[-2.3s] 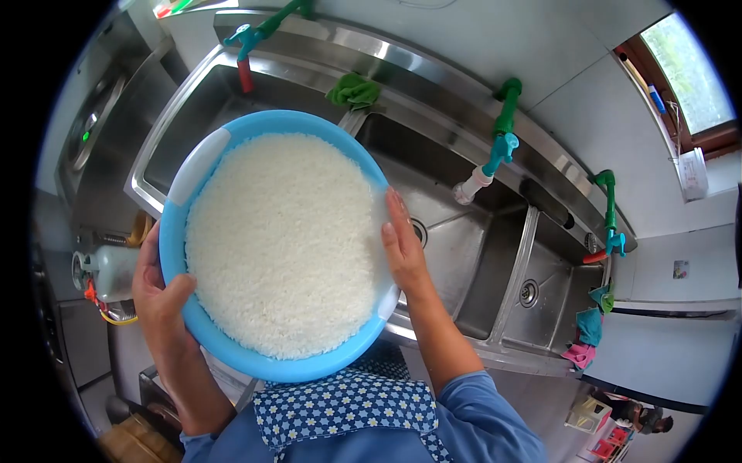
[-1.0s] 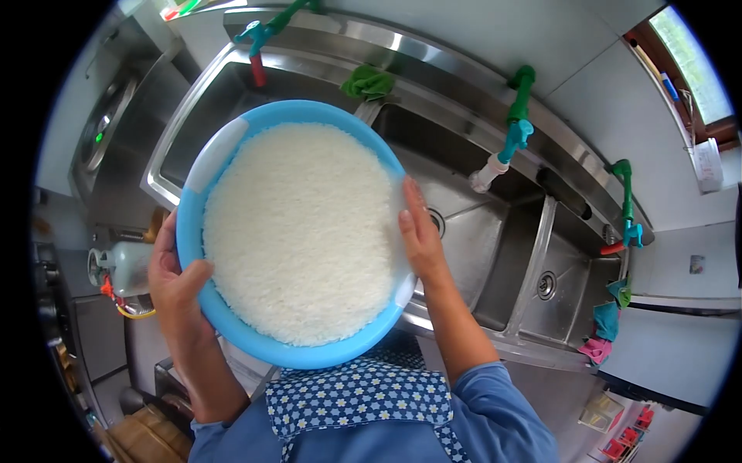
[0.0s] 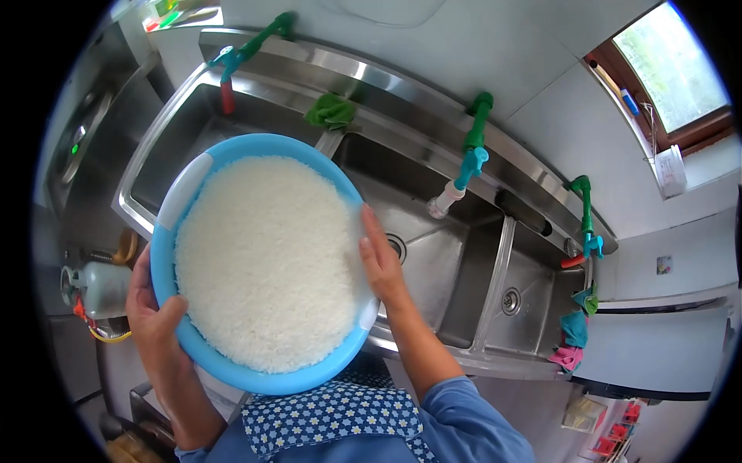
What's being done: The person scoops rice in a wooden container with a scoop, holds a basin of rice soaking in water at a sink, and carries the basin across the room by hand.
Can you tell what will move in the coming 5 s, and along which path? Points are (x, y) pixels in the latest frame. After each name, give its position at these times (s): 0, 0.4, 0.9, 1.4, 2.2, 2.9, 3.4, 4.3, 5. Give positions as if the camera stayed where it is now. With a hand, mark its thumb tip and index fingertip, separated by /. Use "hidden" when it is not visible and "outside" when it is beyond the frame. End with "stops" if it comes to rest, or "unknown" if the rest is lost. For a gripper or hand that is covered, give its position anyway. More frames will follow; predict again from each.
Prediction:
left hand: (177, 303)/(159, 240) (174, 310)/(152, 248) (171, 314)/(147, 253) (174, 311)/(150, 250) stops

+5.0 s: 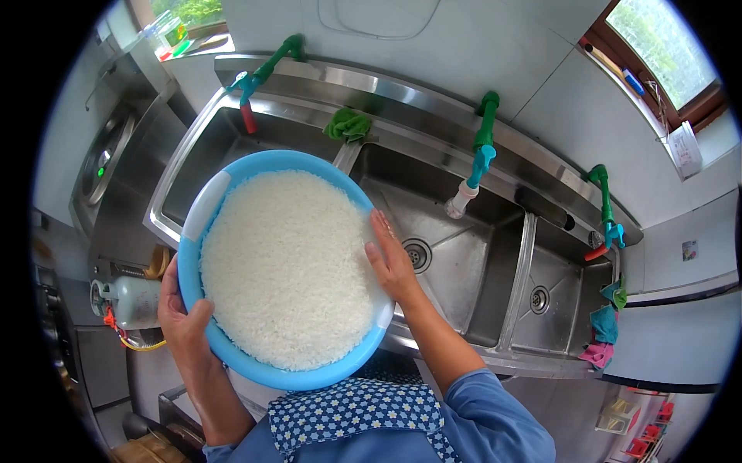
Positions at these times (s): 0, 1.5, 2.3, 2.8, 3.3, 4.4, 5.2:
blue plastic basin of rice: (285, 270) (284, 268) (287, 267) (299, 266) (303, 268) (288, 267) (292, 267)
left hand: (204, 305)/(185, 252) (207, 302)/(187, 249) (207, 300)/(190, 247) (208, 296)/(191, 245) (206, 297)/(191, 244) (211, 295)/(194, 242) (212, 295)/(196, 239)

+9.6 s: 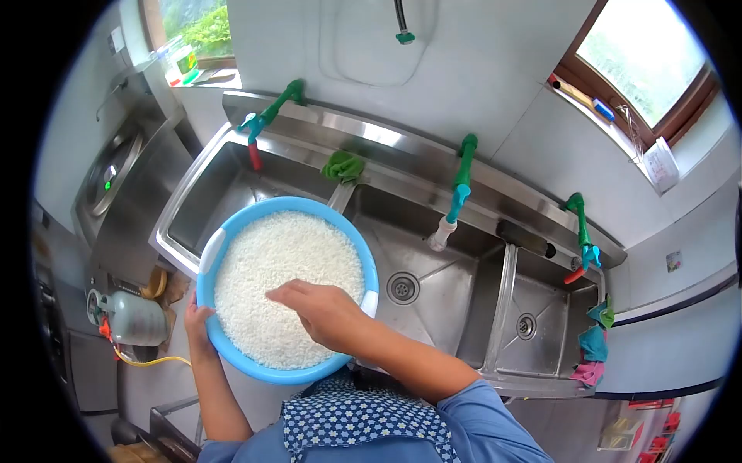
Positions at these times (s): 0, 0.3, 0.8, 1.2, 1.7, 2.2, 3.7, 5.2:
blue plastic basin of rice: (288, 289) (284, 290) (286, 290) (283, 292) (286, 295) (286, 298) outside hidden
left hand: (210, 314)/(209, 283) (209, 312)/(209, 280) (210, 313)/(210, 282) (210, 311)/(208, 285) (227, 326)/(214, 299) (219, 304)/(213, 300) unknown
right hand: (300, 305)/(275, 286) (339, 277)/(335, 253) (316, 313)/(312, 288) (331, 278)/(325, 264) (373, 261)/(374, 255) (368, 267)/(370, 261) unknown

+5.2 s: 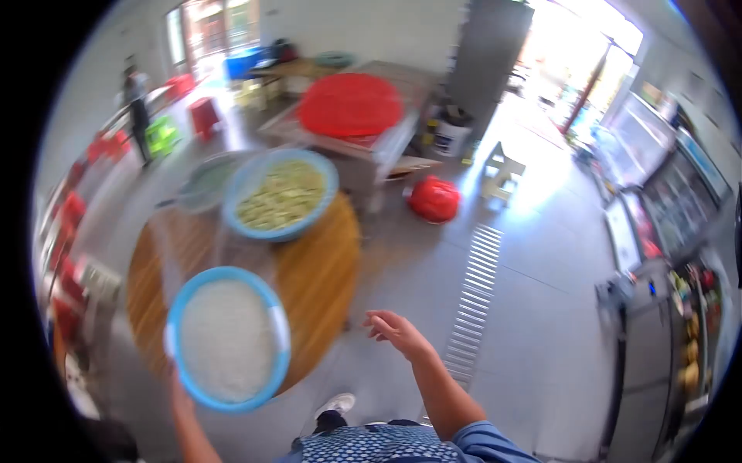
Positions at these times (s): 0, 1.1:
left hand: (174, 360)/(181, 354) (531, 253)/(524, 245)
right hand: (376, 321)/(372, 316) (580, 341)/(579, 341)

